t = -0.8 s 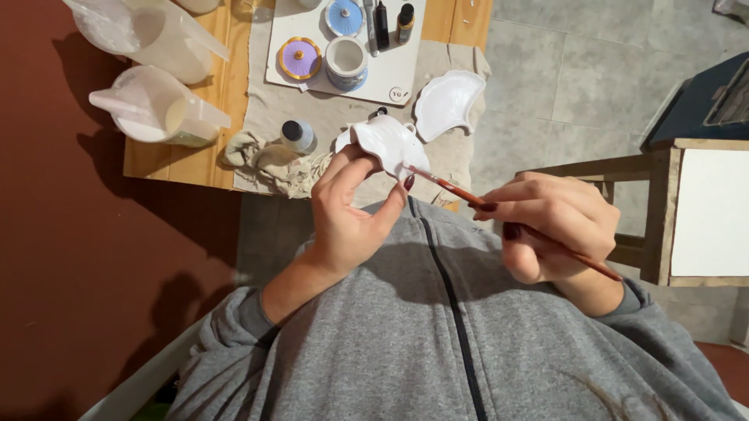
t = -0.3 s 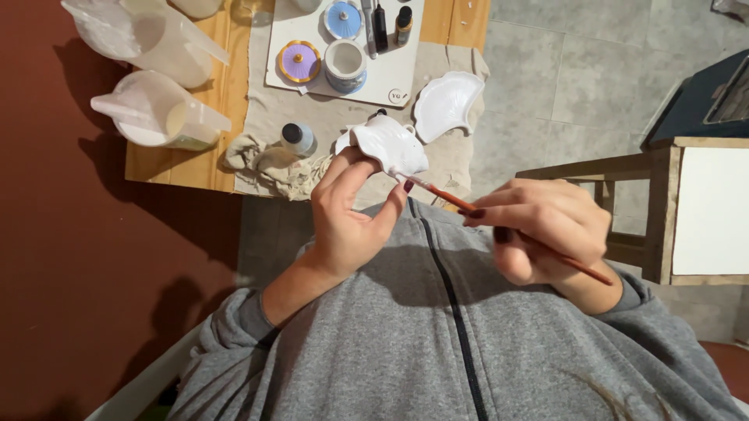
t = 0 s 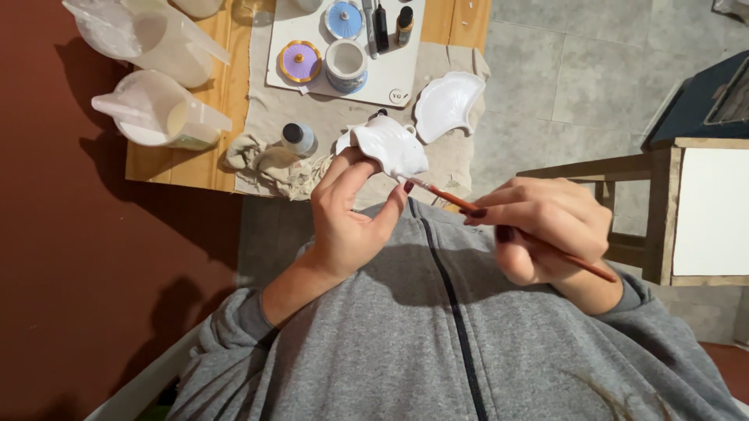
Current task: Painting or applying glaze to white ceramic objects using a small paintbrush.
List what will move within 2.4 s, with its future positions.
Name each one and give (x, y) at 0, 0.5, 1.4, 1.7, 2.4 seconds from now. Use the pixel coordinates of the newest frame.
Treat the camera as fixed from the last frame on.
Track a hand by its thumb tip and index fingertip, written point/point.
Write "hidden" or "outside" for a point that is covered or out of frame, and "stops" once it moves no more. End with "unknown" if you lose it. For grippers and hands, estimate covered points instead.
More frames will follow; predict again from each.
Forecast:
small red-brown paintbrush: (507, 228) (504, 234) (509, 229) (518, 229) (560, 216)
right hand: (499, 218)/(490, 209) (492, 235)/(487, 214) (507, 256)/(502, 212) (509, 250)/(505, 211) (554, 212)/(534, 201)

